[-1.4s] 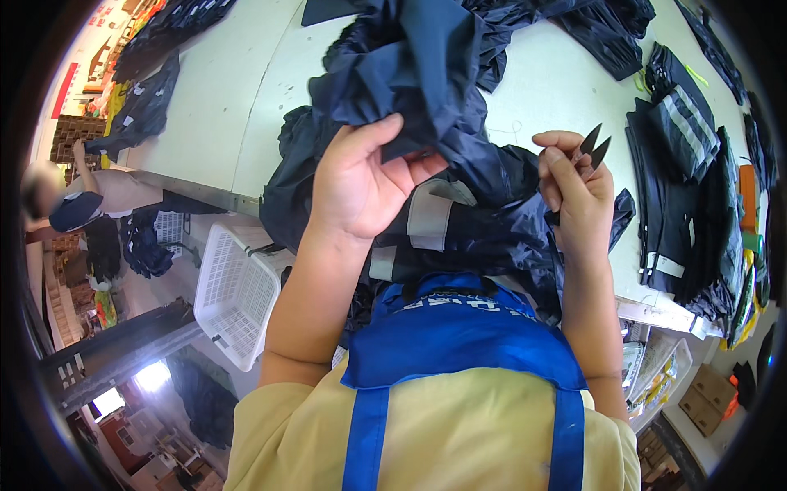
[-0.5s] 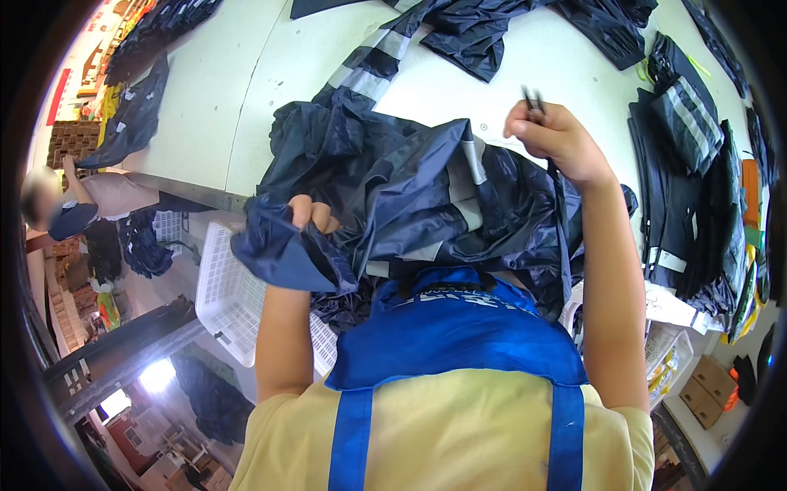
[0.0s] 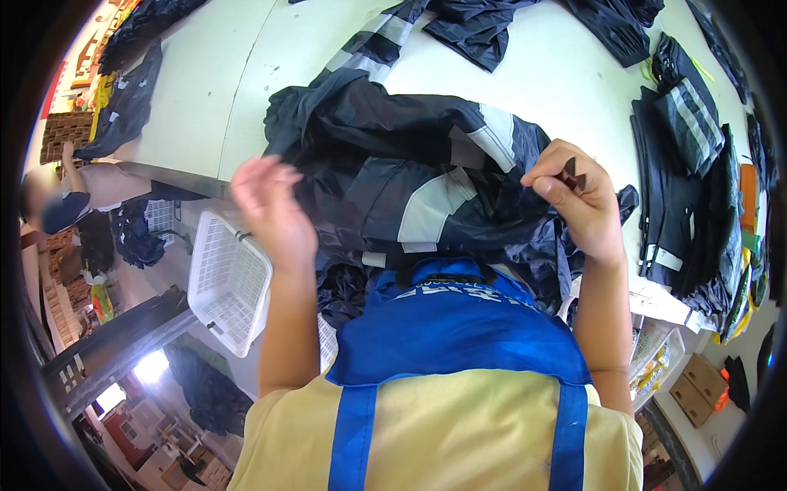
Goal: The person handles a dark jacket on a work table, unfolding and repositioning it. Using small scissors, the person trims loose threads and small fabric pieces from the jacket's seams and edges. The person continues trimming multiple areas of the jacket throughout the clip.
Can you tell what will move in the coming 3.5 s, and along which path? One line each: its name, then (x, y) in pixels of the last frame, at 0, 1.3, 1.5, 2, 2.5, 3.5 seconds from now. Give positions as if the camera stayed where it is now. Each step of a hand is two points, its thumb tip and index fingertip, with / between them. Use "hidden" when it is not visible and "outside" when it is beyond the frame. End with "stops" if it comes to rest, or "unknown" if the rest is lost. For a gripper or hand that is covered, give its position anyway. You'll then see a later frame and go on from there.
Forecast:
dark navy jacket with reflective stripes: (418, 178) (418, 178) (418, 178) (380, 170) (367, 189) (263, 215)
small thread scissors with a dark strap: (572, 177) (499, 149) (497, 149) (505, 126) (481, 257) (425, 191)
left hand: (298, 172)/(284, 151) (497, 227)/(502, 217) (497, 234)/(504, 223) (317, 279)/(323, 250) (312, 130)/(298, 112) (362, 208)/(358, 159)
right hand: (536, 183)/(532, 183) (507, 163)/(514, 144) (502, 159)/(507, 142) (479, 126)/(488, 96) (485, 254)/(461, 234) (428, 208)/(408, 157)

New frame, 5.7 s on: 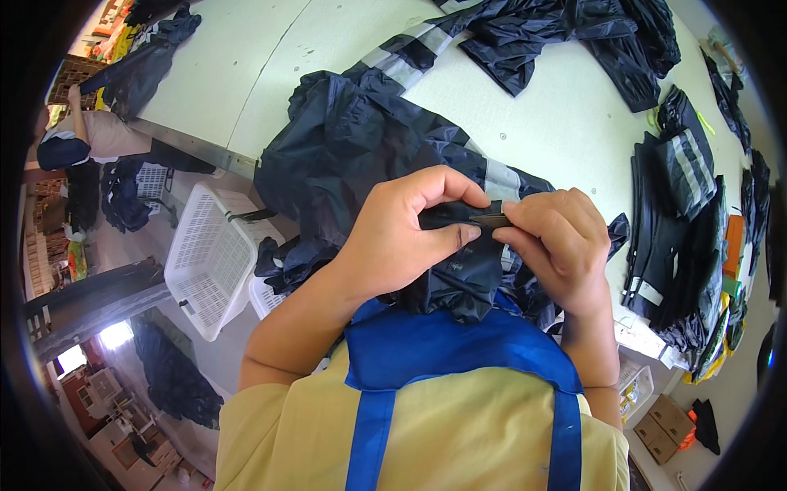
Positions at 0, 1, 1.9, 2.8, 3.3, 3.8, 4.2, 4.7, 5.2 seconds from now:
dark navy jacket with reflective stripes: (393, 163) (424, 196) (472, 186) (567, 246) (574, 221) (515, 222) (475, 206) (437, 189) (421, 184)
small thread scissors with a dark strap: (497, 221) (578, 163) hidden hidden hidden hidden (637, 279) hidden hidden
left hand: (471, 235)/(477, 204) (429, 268)/(424, 163) (360, 1)/outside (618, 228)/(629, 229) (622, 137)/(633, 140) (528, 251)/(560, 217) (374, 260)/(370, 216) (367, 131)/(367, 116) (412, 135)/(415, 122)
right hand: (504, 232)/(516, 212) (566, 192)/(551, 171) (568, 216)/(581, 189) (627, 295)/(627, 273) (630, 293)/(619, 262) (624, 268)/(621, 280) (662, 252)/(653, 248) (492, 195)/(499, 145) (519, 173)/(512, 173)

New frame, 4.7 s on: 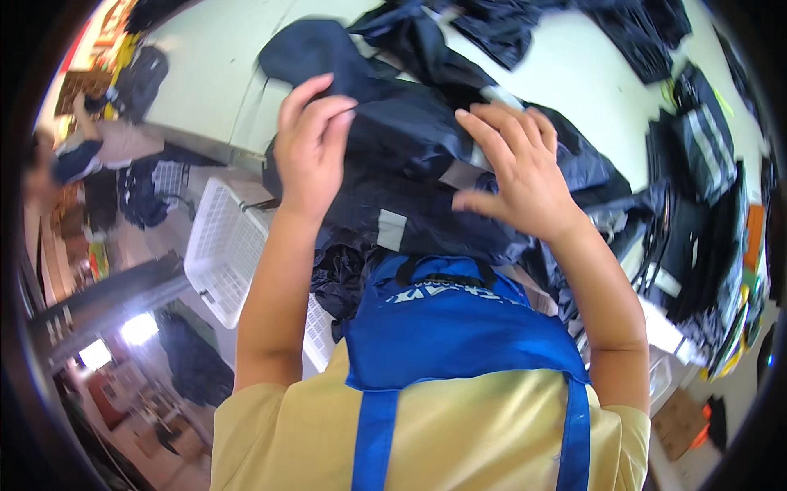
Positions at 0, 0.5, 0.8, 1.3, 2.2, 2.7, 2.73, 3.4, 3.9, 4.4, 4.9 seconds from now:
dark navy jacket with reflective stripes: (418, 172) (410, 167) (391, 151) (371, 154) (381, 155) (373, 163) (373, 164) (329, 164) (285, 175) (288, 187) (320, 181)
left hand: (343, 117)/(340, 103) (395, 117)/(402, 103) (358, 106)/(367, 89) (336, 156)/(324, 146) (280, 123)/(282, 129) (212, 218)/(203, 216) (214, 215)/(205, 213) (278, 163)/(262, 161) (257, 195)/(245, 185) (272, 202)/(252, 182) (312, 221)/(322, 209)
right hand: (482, 176)/(482, 121) (512, 150)/(507, 151) (438, 64)/(412, 17) (341, 87)/(340, 80) (410, 67)/(413, 66) (417, 55)/(423, 53) (417, 56)/(424, 54) (352, 102)/(356, 99) (322, 203)/(322, 201) (329, 220)/(325, 216) (380, 252)/(338, 253)

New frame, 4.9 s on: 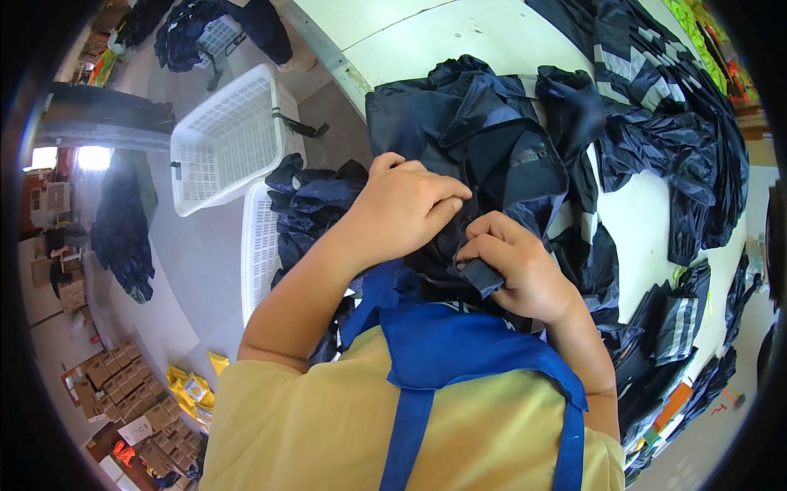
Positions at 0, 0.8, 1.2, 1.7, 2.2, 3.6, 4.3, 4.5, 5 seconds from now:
dark navy jacket with reflective stripes: (486, 184) (461, 184) (446, 194) (455, 179) (532, 211) (462, 170) (531, 255) (531, 263) (510, 230)
left hand: (448, 209)/(459, 203) (449, 273)/(456, 268) (446, 170)/(453, 166) (404, 124)/(405, 110) (495, 188)/(499, 186) (539, 259)/(541, 242) (561, 225)/(558, 216) (560, 227)/(559, 216) (516, 182)/(509, 181)
right hand: (491, 276)/(467, 258) (476, 303)/(458, 292) (501, 237)/(478, 216) (465, 253)/(446, 238) (589, 168)/(593, 154) (570, 206)/(589, 171) (583, 227)/(605, 192) (579, 222)/(589, 210) (552, 264)/(549, 266)

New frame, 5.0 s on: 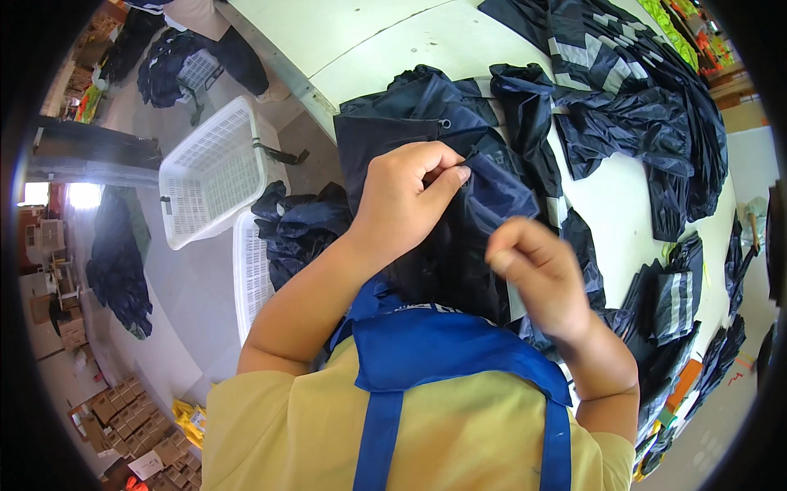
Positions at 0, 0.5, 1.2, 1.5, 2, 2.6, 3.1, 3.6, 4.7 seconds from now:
dark navy jacket with reflective stripes: (461, 221) (474, 219) (577, 271) (529, 236) (545, 263) (541, 270) (531, 252) (510, 252) (542, 250)
small thread scissors with a dark strap: hidden hidden (617, 334) (623, 322) (641, 274) (598, 249) (620, 312) (628, 343) (628, 343)
left hand: (461, 174)/(454, 175) (462, 176)/(447, 170) (540, 197)/(539, 194) (591, 243)/(586, 230) (565, 234)/(566, 224) (554, 240)/(555, 235) (470, 134)/(461, 99) (475, 160)/(467, 123) (581, 220)/(579, 217)
right hand: (505, 246)/(503, 249) (563, 214)/(576, 191) (606, 356)/(615, 363) (618, 329)/(619, 336) (629, 290)/(644, 269) (596, 265)/(617, 243) (628, 315)/(644, 313) (557, 244)/(566, 220) (620, 265)/(624, 256)

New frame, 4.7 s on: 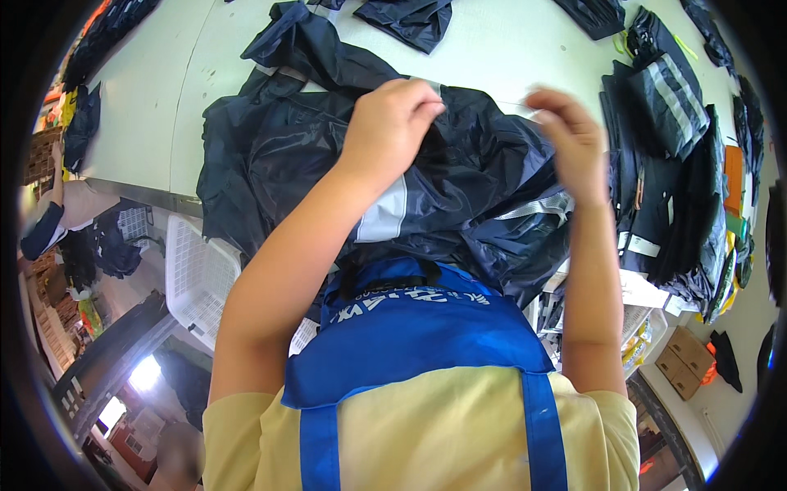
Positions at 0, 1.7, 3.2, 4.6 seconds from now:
dark navy jacket with reflective stripes: (412, 184) (387, 164) (398, 155) (400, 152)
small thread scissors with a dark strap: (639, 190) (495, 171) (528, 153) (486, 174)
left hand: (437, 108)/(435, 105) (436, 216)/(432, 169) (436, 145)/(447, 169) (447, 152)/(450, 170)
right hand: (550, 116)/(548, 99) (482, 176)/(489, 162) (539, 151)/(519, 144) (479, 182)/(494, 170)

